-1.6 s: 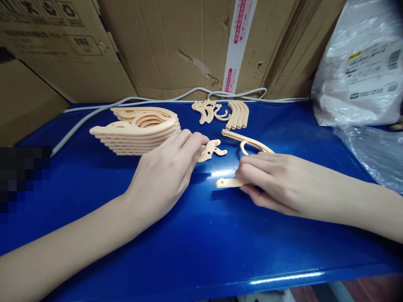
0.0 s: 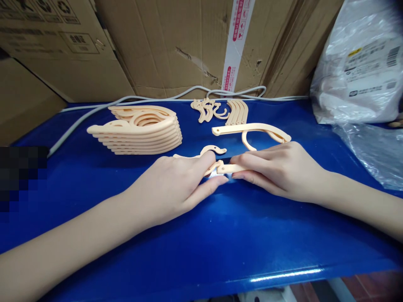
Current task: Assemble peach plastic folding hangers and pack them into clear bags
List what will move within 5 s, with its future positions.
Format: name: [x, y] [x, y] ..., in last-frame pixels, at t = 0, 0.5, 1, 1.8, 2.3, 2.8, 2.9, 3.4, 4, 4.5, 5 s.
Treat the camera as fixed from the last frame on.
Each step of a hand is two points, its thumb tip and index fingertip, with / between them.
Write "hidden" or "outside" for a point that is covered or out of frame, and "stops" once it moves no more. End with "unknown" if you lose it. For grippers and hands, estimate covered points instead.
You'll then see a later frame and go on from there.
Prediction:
peach folding hanger body: [253, 147] [251, 151] [248, 157] [250, 150] [249, 151] [248, 152] [250, 151] [250, 150] [249, 150] [248, 154] [247, 150]
right hand: [237, 175]/[237, 172] [236, 177]/[237, 175] [234, 183]/[251, 187] [237, 177]/[237, 174] [236, 178]/[235, 175] [235, 179]/[235, 177] [236, 179]/[235, 175] [236, 177]/[235, 172] [236, 176]/[235, 172] [234, 178]/[242, 182] [235, 176]/[232, 172]

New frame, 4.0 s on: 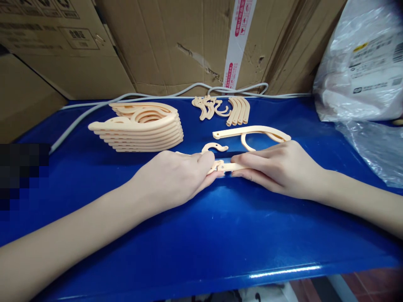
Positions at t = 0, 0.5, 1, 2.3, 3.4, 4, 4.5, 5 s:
peach folding hanger body: [252, 147] [250, 150] [250, 146] [254, 146] [248, 156] stops
peach hanger extension arm: [214, 167] [218, 168] [211, 169] [214, 169] [217, 175] [213, 175] [212, 177] [210, 179]
left hand: [220, 170]/[198, 173] [219, 169]/[201, 171] [218, 172]/[208, 172] [218, 169]/[210, 166] [217, 175]/[200, 175] [216, 173]/[201, 180] [214, 174]/[199, 181] [214, 176]/[199, 184]
right hand: [238, 172]/[237, 169] [236, 175]/[244, 179] [237, 173]/[234, 169] [238, 174]/[236, 170] [236, 181]/[245, 186] [235, 178]/[235, 176] [234, 177]/[229, 175] [234, 180]/[229, 175]

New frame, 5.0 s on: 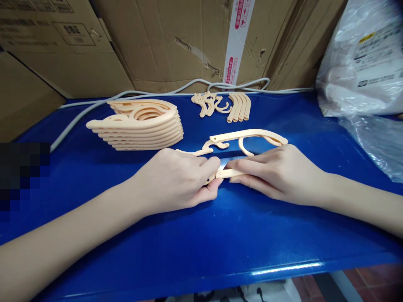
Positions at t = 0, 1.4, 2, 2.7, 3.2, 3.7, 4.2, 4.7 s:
peach folding hanger body: [249, 151] [243, 141] [242, 149] stops
peach hanger extension arm: [211, 177] [204, 165] [199, 139] [230, 159] [227, 163] [230, 166] [233, 168] [224, 166]
left hand: [215, 173]/[200, 182] [210, 163]/[200, 169] [212, 181]/[214, 180] [204, 162]/[216, 169] [222, 179]/[215, 170] [222, 178]/[219, 171] [220, 177]/[218, 174] [219, 173]/[224, 165]
right hand: [236, 177]/[231, 173] [248, 135]/[245, 139] [249, 137]/[237, 141] [249, 134]/[239, 136] [250, 135]/[241, 135] [248, 136]/[242, 132] [246, 139]/[238, 134] [246, 140]/[236, 136]

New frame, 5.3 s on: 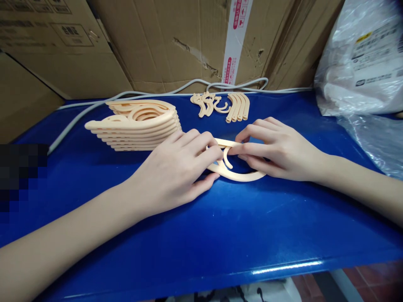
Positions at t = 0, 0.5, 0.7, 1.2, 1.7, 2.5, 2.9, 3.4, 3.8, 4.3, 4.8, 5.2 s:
peach folding hanger body: [234, 163] [236, 170] [234, 177] [237, 181] [235, 189] [223, 188] [202, 167] [200, 167] [207, 167] [209, 163] [210, 160] [209, 159]
peach hanger extension arm: [220, 166] hidden hidden hidden hidden [213, 166] [211, 151] [210, 149] hidden hidden hidden hidden
peach hanger extension arm: [215, 144] [215, 144] [215, 144] [205, 150] [211, 145] [238, 152] [253, 156] [254, 155] [255, 148] [256, 159] [258, 153] [245, 142]
left hand: [215, 168]/[218, 163] [220, 177]/[222, 174] [223, 187]/[219, 184] [225, 196]/[227, 194] [215, 185]/[222, 197] [215, 177]/[201, 174] [197, 155]/[199, 155] [190, 151]/[200, 149] [225, 182]/[219, 172] [221, 174]/[211, 178] [220, 171]/[210, 175] [222, 167]/[211, 172]
right hand: [243, 157]/[227, 157] [242, 163]/[230, 163] [237, 169]/[226, 162] [235, 151]/[224, 148] [234, 145]/[235, 145] [246, 130]/[240, 133] [242, 160]/[229, 156] [237, 158]/[226, 139] [237, 149]/[237, 132] [240, 138]/[261, 154] [244, 163]/[249, 162] [243, 143]/[245, 151]

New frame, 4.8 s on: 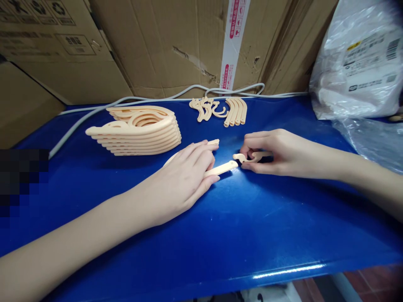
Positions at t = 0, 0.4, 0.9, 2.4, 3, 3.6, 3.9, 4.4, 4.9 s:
peach folding hanger body: [208, 164] [207, 163] [207, 161] [210, 161] [212, 161] [212, 162] [212, 163] [210, 171] [210, 175]
peach hanger extension arm: [254, 157] [242, 147] [246, 142] [239, 160] [247, 162] [249, 166] [249, 168] [263, 175] [265, 193]
left hand: [218, 175]/[208, 179] [220, 171]/[209, 176] [217, 169]/[209, 174] [216, 172]/[220, 163] [217, 172]/[221, 165] [217, 175]/[220, 171] [217, 175]/[218, 175] [221, 174]/[218, 174] [208, 163]/[215, 147]
right hand: [242, 167]/[246, 166] [240, 148]/[243, 155] [243, 144]/[254, 156] [236, 165]/[238, 165] [236, 163]/[234, 157] [236, 167]/[234, 160] [234, 168]/[239, 161] [243, 186]/[247, 175] [253, 234]/[238, 187]

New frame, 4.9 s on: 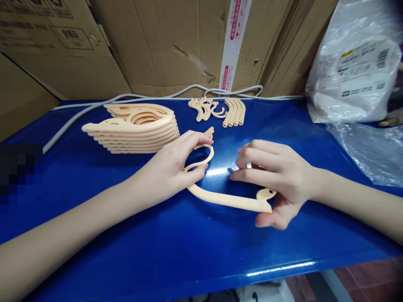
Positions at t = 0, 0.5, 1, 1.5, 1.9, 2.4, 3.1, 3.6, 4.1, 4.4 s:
peach folding hanger body: [209, 174] [207, 169] [206, 171] [206, 172] [208, 165] [209, 164] [218, 173] [224, 167] [222, 167] [223, 158]
peach hanger extension arm: [208, 135] [206, 134] [206, 136] [208, 139] [212, 139] [216, 143] [208, 157] [209, 155] [207, 157] [205, 149]
peach hanger extension arm: [262, 192] [236, 169] [218, 175] [222, 172] [225, 170] [225, 161] [228, 164] [210, 172] [209, 174] [208, 166]
left hand: [207, 162]/[214, 146] [207, 161]/[219, 147] [208, 160]/[217, 148] [207, 163]/[218, 152] [207, 165]/[216, 149] [215, 168]/[222, 153] [201, 158]/[217, 153] [212, 180]/[220, 142] [220, 189]/[218, 142] [217, 178]/[223, 138]
right hand: [251, 232]/[236, 186] [240, 198]/[227, 159] [233, 211]/[223, 187] [230, 201]/[212, 193] [231, 178]/[225, 170] [229, 169]/[224, 165] [234, 162]/[225, 155] [230, 197]/[215, 156] [229, 196]/[221, 150] [235, 148]/[232, 140]

